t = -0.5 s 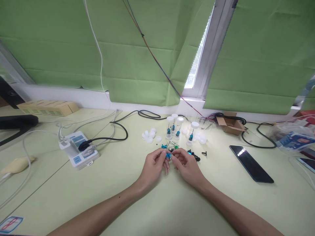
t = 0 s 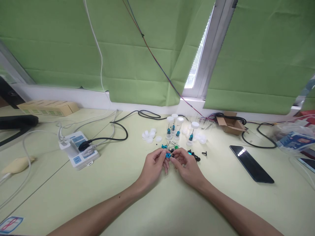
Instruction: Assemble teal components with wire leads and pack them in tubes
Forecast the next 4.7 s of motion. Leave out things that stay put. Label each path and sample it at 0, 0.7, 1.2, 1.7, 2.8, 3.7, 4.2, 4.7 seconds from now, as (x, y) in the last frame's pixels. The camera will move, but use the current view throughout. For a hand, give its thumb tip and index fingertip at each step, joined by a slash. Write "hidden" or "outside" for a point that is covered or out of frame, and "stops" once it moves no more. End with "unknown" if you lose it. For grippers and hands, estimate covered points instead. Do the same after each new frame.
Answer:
right hand: (172, 157)/(172, 156) (172, 158)/(172, 155) (172, 156)/(171, 161) (171, 159)/(171, 155) (172, 158)/(171, 156) (171, 159)/(172, 155) (173, 156)/(176, 167) (171, 160)/(171, 157)

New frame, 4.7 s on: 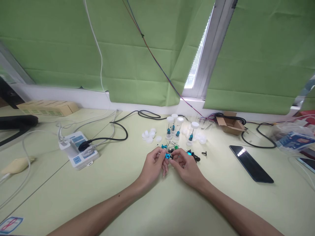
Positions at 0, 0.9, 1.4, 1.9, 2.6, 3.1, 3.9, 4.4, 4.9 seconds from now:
right hand: (171, 160)/(171, 157) (171, 158)/(171, 157) (172, 157)/(174, 166) (171, 160)/(171, 158) (171, 157)/(171, 155) (173, 155)/(176, 167) (173, 154)/(177, 168) (171, 158)/(171, 160) (170, 160)/(171, 157)

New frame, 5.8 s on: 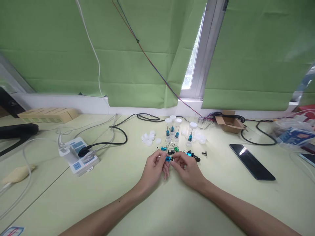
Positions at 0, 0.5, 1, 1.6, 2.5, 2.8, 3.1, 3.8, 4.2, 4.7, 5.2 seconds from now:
right hand: (171, 161)/(171, 160) (171, 160)/(170, 163) (172, 160)/(177, 172) (175, 156)/(173, 163) (175, 156)/(174, 166) (171, 163)/(170, 159) (173, 159)/(173, 167) (171, 163)/(169, 161) (171, 161)/(170, 164) (172, 161)/(172, 167) (169, 164)/(170, 160)

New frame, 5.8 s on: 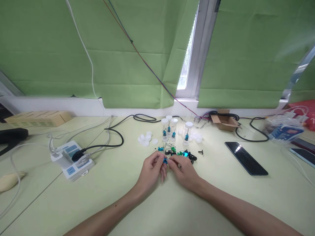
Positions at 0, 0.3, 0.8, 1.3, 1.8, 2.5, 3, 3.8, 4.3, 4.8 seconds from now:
right hand: (169, 160)/(171, 170) (167, 164)/(167, 160) (169, 160)/(170, 169) (168, 163)/(168, 163) (168, 163)/(170, 165) (168, 167)/(170, 168) (168, 168)/(169, 168) (166, 167)/(169, 167) (166, 167)/(168, 167) (166, 166)/(168, 171)

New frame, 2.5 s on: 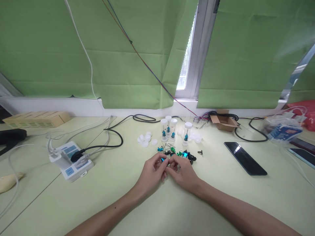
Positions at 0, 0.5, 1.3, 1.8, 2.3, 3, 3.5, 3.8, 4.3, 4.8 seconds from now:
teal component with wire lead: (163, 160) (163, 160) (166, 164) (166, 163) (165, 162) (158, 158) stops
left hand: (169, 159)/(170, 163) (168, 158)/(169, 163) (168, 157)/(168, 165) (168, 157)/(166, 164) (166, 157)/(166, 163) (162, 157)/(163, 162) (159, 157)/(161, 159) (160, 158)/(162, 157) (162, 160)/(163, 158) (156, 149)/(150, 158)
right hand: (167, 167)/(170, 168) (167, 168)/(169, 168) (166, 167)/(169, 167) (166, 167)/(168, 167) (165, 167)/(167, 172) (169, 162)/(171, 169) stops

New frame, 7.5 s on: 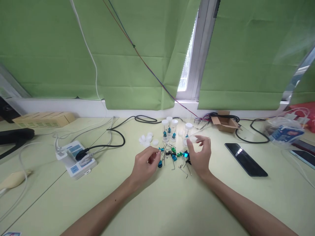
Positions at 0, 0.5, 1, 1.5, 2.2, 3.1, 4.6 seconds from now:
teal component with wire lead: (160, 164) (164, 169) (165, 170) (164, 167) (163, 166) (165, 170) (168, 165)
clear tube with white cap: (194, 140) (175, 150) (171, 153) (169, 152) (166, 153) (163, 153) (160, 153)
left hand: (159, 154)/(160, 158) (164, 159)/(165, 162) (165, 163)/(167, 156) (166, 168)/(173, 161) (167, 168)/(174, 162) (166, 164)/(172, 161) (166, 157)/(170, 162)
right hand: (189, 140)/(195, 137) (178, 149)/(181, 145) (174, 153)/(176, 150) (173, 154)/(174, 148) (171, 156)/(170, 148) (169, 161)/(161, 156) (174, 154)/(174, 160)

